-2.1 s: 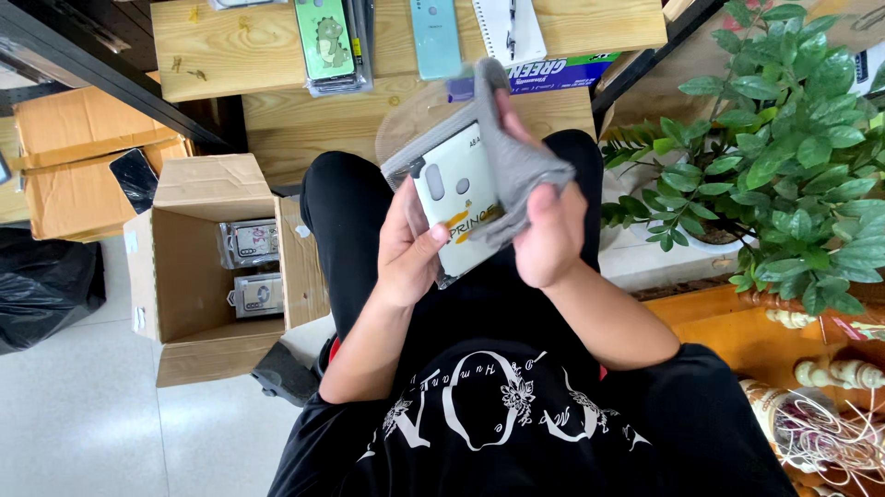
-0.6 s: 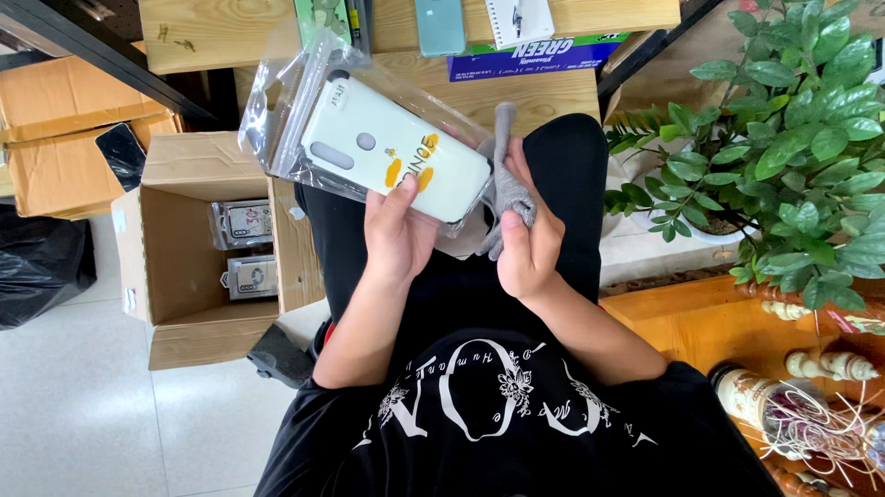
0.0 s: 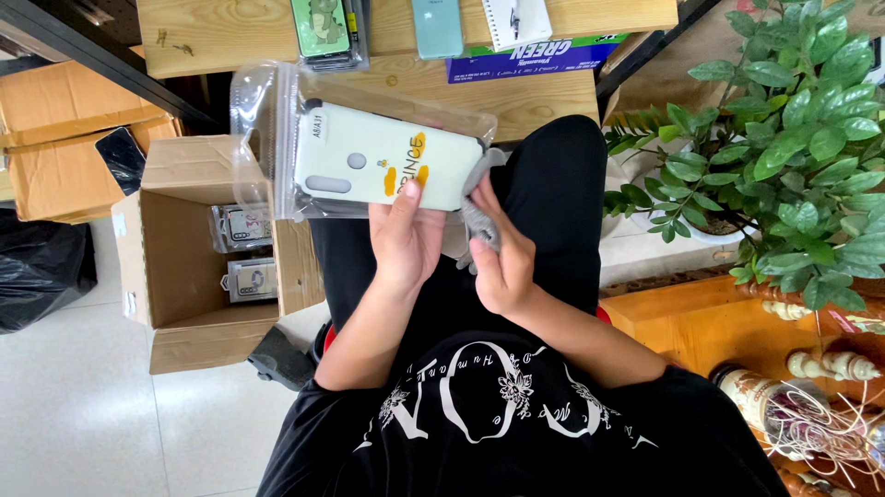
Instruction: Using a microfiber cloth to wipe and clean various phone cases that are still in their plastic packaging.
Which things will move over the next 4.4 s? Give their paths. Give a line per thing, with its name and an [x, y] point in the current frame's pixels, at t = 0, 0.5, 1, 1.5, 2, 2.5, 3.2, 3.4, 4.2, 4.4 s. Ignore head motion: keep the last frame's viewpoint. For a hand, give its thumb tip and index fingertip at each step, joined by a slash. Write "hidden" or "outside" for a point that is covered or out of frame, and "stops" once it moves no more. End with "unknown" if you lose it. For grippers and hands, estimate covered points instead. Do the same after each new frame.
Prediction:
white PRINCE phone case in clear plastic bag: [387, 159] [359, 133] [427, 158] [469, 188] [479, 216] [450, 204] hidden hidden hidden [433, 223]
gray microfiber cloth: [480, 210] [470, 228] [451, 214] [485, 168] [504, 119] [486, 151] [466, 184] [471, 180] [470, 184] [484, 177]
left hand: [413, 181]/[400, 129] [374, 163]/[351, 117] [372, 176]/[380, 121] [420, 190]/[441, 148] [470, 220]/[480, 158] [464, 205]/[471, 191] [466, 218]/[476, 204] [464, 231]/[469, 232] [465, 215]/[484, 196] [465, 221]/[484, 208]
right hand: [476, 239]/[473, 195] [493, 210]/[481, 202] [439, 294]/[407, 246] [458, 239]/[428, 185] [493, 182]/[476, 124] [475, 210]/[471, 156] [438, 251]/[424, 198] [447, 249]/[426, 201] [451, 260]/[435, 197] [452, 243]/[437, 188]

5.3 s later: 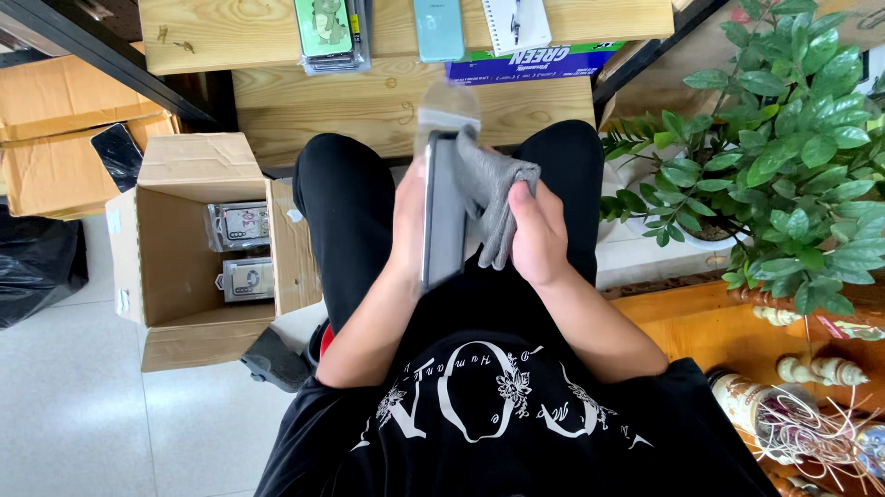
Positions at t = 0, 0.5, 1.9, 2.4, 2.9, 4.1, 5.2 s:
white PRINCE phone case in clear plastic bag: [444, 204] [443, 168] [427, 169] [452, 186] [487, 212] [435, 168] [428, 166]
gray microfiber cloth: [495, 191] [453, 219] [477, 198] [478, 166] [507, 107] [443, 232] [462, 243]
left hand: [437, 158]/[461, 146] [380, 154]/[446, 123] [393, 195]/[414, 138] [429, 209]/[430, 136] [458, 225]/[479, 153] [388, 170]/[399, 134] [395, 187]/[403, 124]
right hand: [514, 174]/[487, 185] [446, 288]/[419, 230] [486, 255]/[480, 194] [460, 232]/[454, 175] [518, 130]/[502, 78] [445, 307]/[413, 266] [440, 299]/[416, 254]

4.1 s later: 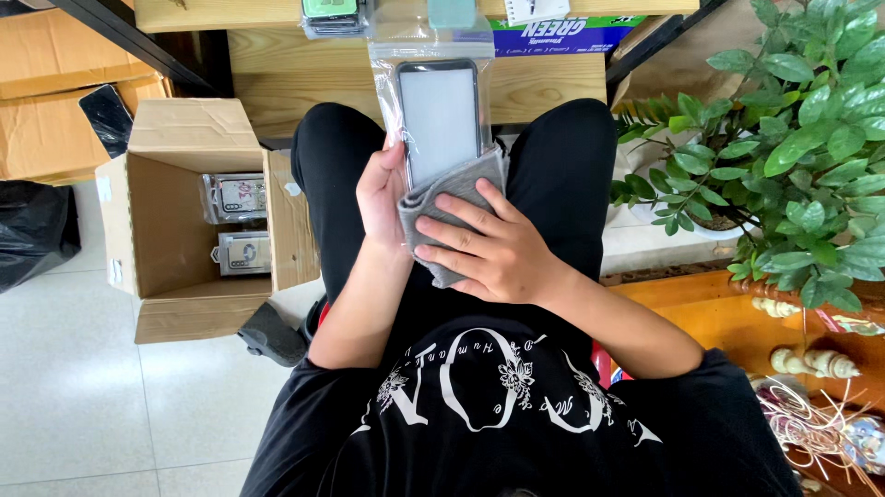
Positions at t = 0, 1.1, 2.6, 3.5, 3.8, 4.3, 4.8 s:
white PRINCE phone case in clear plastic bag: [442, 145] [436, 143] [474, 193] [496, 189] [504, 188] [483, 156] [503, 204]
gray microfiber cloth: [449, 214] [469, 226] [507, 99] [496, 155] [528, 135] [528, 168] [546, 134]
left hand: [392, 146]/[405, 107] [401, 164]/[410, 96] [455, 203]/[451, 118] [471, 200]/[506, 163] [477, 204]/[523, 167] [470, 184]/[491, 127] [506, 228]/[512, 164]
right hand: [449, 292]/[417, 248] [444, 284]/[420, 236] [491, 178]/[477, 118] [474, 232]/[453, 170] [542, 149]/[520, 105] [544, 203]/[529, 135] [555, 163]/[548, 98]

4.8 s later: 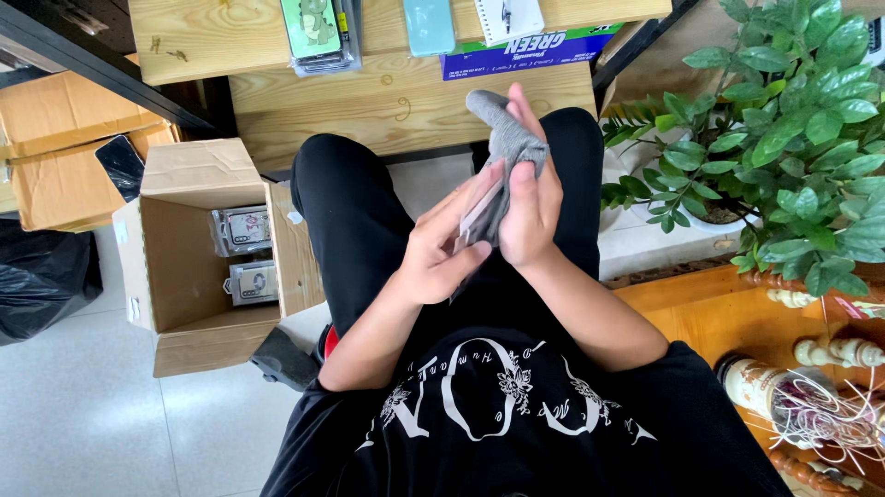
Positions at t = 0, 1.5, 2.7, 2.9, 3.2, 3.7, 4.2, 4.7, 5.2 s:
white PRINCE phone case in clear plastic bag: [481, 214] [411, 184] [370, 174] [356, 170] [418, 192] [391, 199] [355, 209] [371, 179] [476, 210]
gray microfiber cloth: [512, 145] [504, 189] [443, 250] [469, 233] [457, 154] [432, 181] [426, 241] [462, 233] [474, 224]
left hand: [487, 237]/[485, 176] [358, 176]/[371, 107] [289, 158]/[310, 93] [275, 166]/[279, 101] [393, 230]/[392, 152] [326, 248]/[296, 168] [298, 266]/[253, 197] [286, 205]/[273, 148] [447, 199]/[451, 167]
right hand: [521, 171]/[512, 111] [527, 204]/[506, 157] [449, 295]/[420, 264] [482, 238]/[463, 205] [472, 209]/[464, 135] [433, 224]/[430, 171] [427, 250]/[423, 207] [475, 214]/[466, 227] [496, 194]/[481, 191]

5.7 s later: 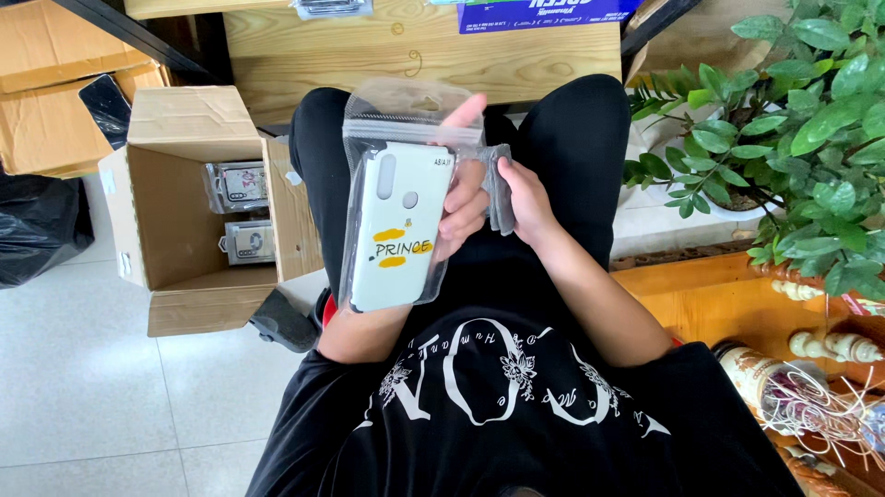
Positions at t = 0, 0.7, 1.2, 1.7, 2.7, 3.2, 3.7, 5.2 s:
white PRINCE phone case in clear plastic bag: [401, 224] [445, 240] [438, 219] [472, 184] [425, 178] [428, 181] [426, 191] [469, 175]
left hand: [399, 148]/[478, 99] [437, 154]/[458, 98] [421, 129]/[444, 106] [425, 124]/[418, 105] [391, 130]/[444, 120] [377, 103]/[473, 90] [390, 161]/[448, 102] [414, 112]/[421, 123]

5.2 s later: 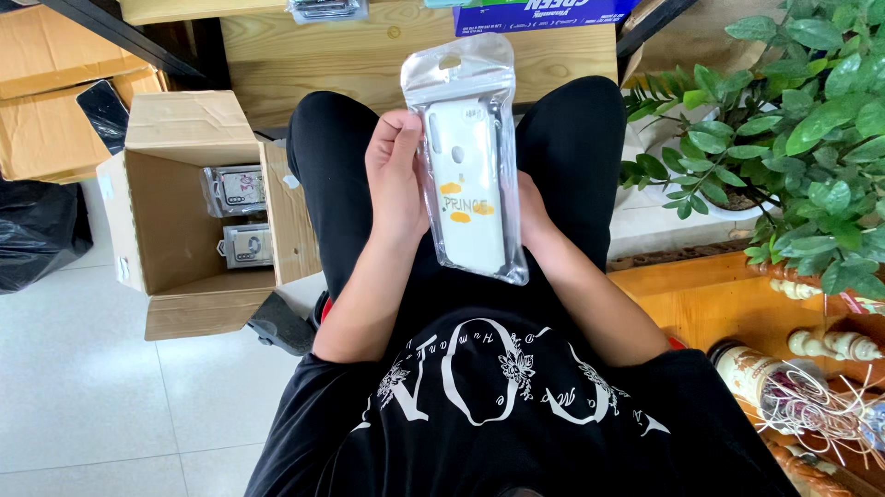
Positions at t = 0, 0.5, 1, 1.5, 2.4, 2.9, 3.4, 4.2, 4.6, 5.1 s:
white PRINCE phone case in clear plastic bag: [466, 179] [477, 167] [465, 152] [457, 174] [468, 105] outside outside stops
gray microfiber cloth: hidden hidden [498, 219] [506, 192] [500, 176] [481, 157] [470, 164] [471, 165] [475, 158] [478, 160]
left hand: [411, 117]/[418, 128] [407, 125]/[412, 138] [393, 128]/[395, 141] [389, 137]/[391, 152] [454, 118]/[446, 101] outside outside [464, 19]/outside [456, 23]/outside [455, 18]/outside
right hand: [494, 158]/[481, 163] [490, 159]/[478, 165] [492, 160]/[480, 165] [504, 150]/[488, 159] [494, 128]/[492, 129] [515, 136]/[496, 131] [503, 141]/[481, 141] [503, 140]/[482, 140] [512, 134]/[486, 132] [515, 136]/[488, 133]

